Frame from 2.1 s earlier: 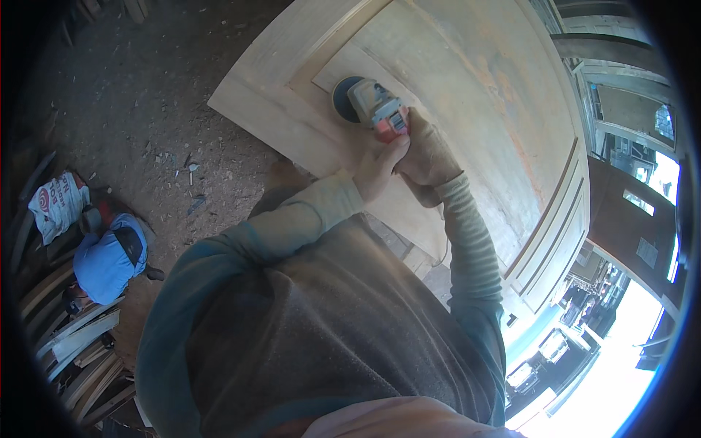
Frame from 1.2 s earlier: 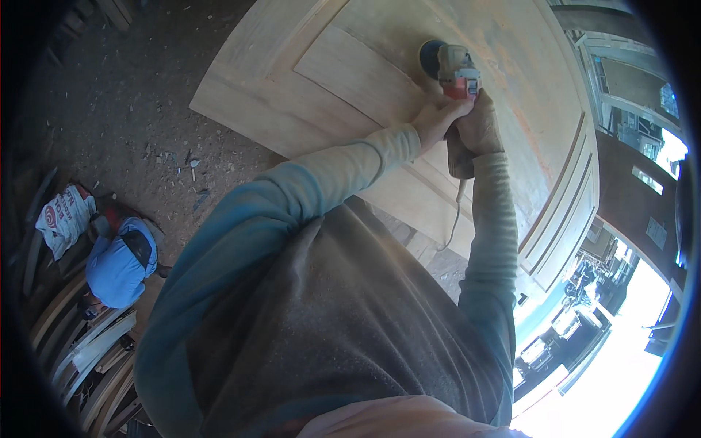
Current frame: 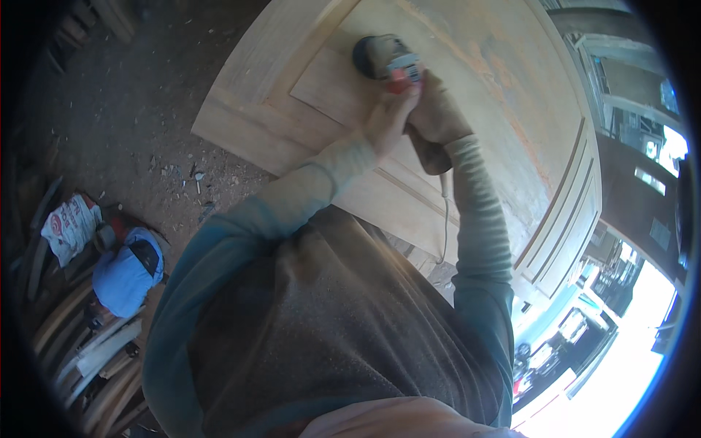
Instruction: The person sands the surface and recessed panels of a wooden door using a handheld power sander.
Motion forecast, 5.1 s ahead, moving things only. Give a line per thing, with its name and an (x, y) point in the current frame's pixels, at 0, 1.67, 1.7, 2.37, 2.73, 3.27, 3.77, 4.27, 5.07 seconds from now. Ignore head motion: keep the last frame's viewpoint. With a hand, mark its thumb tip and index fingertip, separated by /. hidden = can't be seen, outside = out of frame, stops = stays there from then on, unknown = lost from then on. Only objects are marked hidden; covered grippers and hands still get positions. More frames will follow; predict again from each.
red and grey corded disc sander: (401, 72) (334, 130) (322, 122) (493, 241) (518, 260) (452, 113) (456, 132) (421, 118) (529, 220)
left hand: (413, 91)/(421, 91) (342, 157)/(358, 162) (323, 143)/(345, 148) (406, 124)/(410, 100) (394, 96)/(402, 72) (407, 126)/(407, 113) (456, 152)/(453, 159) (421, 148)/(414, 160) (469, 100)/(469, 80)
right hand: (392, 99)/(404, 80) (332, 160)/(358, 165) (314, 148)/(341, 152) (486, 236)/(485, 236) (517, 254)/(512, 259) (434, 114)/(440, 117) (433, 137)/(446, 136) (417, 128)/(420, 121) (523, 212)/(520, 217)

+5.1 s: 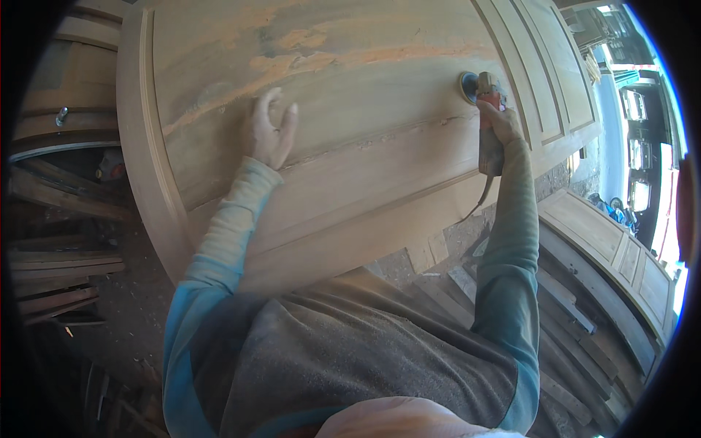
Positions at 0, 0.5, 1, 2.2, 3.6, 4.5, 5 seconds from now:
red and grey corded disc sander: (492, 102) (466, 60) (432, 63) (377, 56) (500, 60) (484, 39) (443, 34)
left hand: (298, 109)/(283, 92) (248, 108)/(237, 97) (211, 113)/(200, 104) (141, 161)/(135, 172) (132, 168)/(130, 180) stops
right hand: (478, 103)/(483, 106) (456, 63)/(464, 70) (422, 70)/(430, 72) (356, 66)/(374, 67) (491, 56)/(496, 62) (465, 35)/(471, 40) (432, 41)/(440, 49)

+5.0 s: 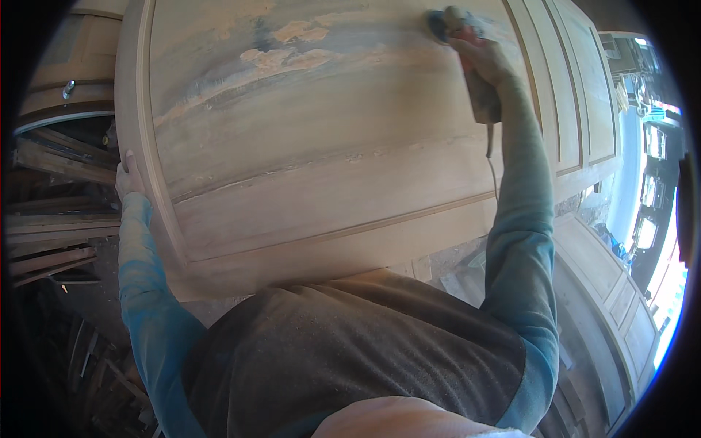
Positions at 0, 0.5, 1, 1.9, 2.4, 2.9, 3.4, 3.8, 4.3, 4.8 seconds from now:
red and grey corded disc sander: (467, 39) (532, 76) (512, 68) (374, 57) (385, 32) (312, 32) (273, 29) (210, 83) (191, 170) (176, 77)
left hand: (129, 151)/(128, 160) (127, 153)/(127, 163) (128, 151)/(127, 160) (129, 149)/(131, 159) (131, 150)/(132, 161) (131, 149)/(132, 157) (128, 151)/(136, 155) (120, 158)/(123, 156) (203, 165)/(214, 145) (185, 83)/(196, 67)
right hand: (453, 46)/(462, 56) (513, 67)/(519, 75) (499, 68)/(503, 72) (370, 79)/(384, 74) (377, 51)/(391, 47) (311, 50)/(329, 40) (268, 56)/(280, 46) (210, 113)/(223, 97) (201, 195)/(196, 160) (193, 104)/(197, 78)

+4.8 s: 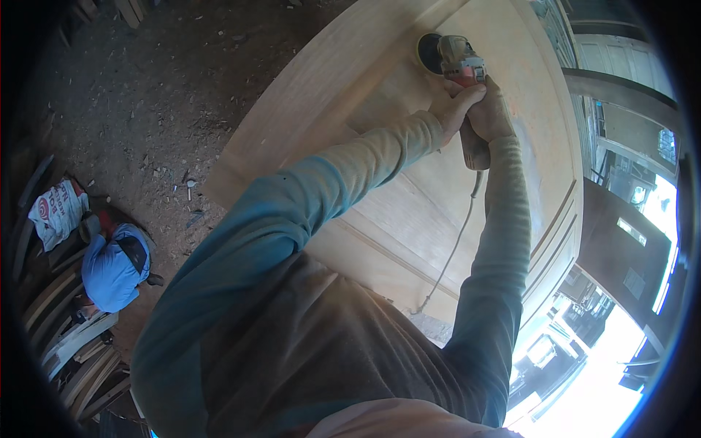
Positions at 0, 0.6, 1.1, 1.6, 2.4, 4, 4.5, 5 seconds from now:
red and grey corded disc sander: (464, 70) (469, 68) (453, 87) (479, 101) (463, 82) (490, 122) (491, 118) (462, 126)
left hand: (475, 96)/(478, 90) (478, 91)/(482, 92) (479, 94)/(483, 90) (490, 125)/(490, 125) (481, 105)/(482, 108) (505, 143)/(503, 137) (498, 140)/(493, 136) (483, 146)/(486, 148)
right hand: (448, 99)/(459, 84) (451, 95)/(459, 81) (452, 95)/(461, 81) (474, 108)/(473, 102) (453, 102)/(461, 88) (475, 137)/(483, 119) (489, 125)/(487, 114) (463, 143)/(472, 128)

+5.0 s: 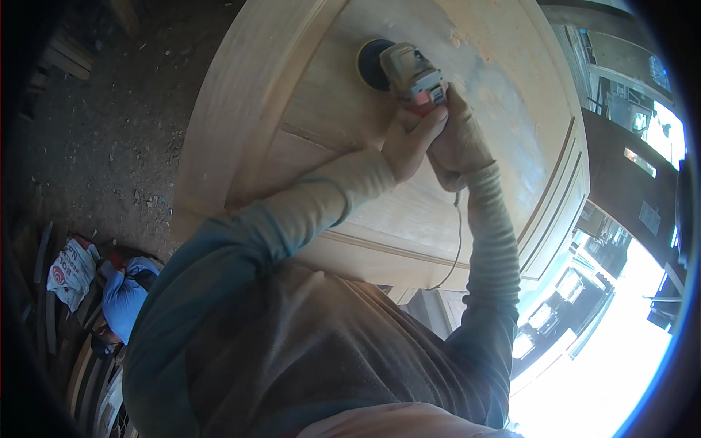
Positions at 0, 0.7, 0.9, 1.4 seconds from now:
red and grey corded disc sander: (422, 90) (418, 141) (481, 99) (471, 83)
left hand: (452, 109)/(458, 110) (433, 165)/(440, 171) (492, 122)/(487, 125) (475, 107)/(472, 124)
right hand: (428, 109)/(436, 88) (407, 166)/(424, 144) (461, 113)/(470, 102) (450, 106)/(460, 98)

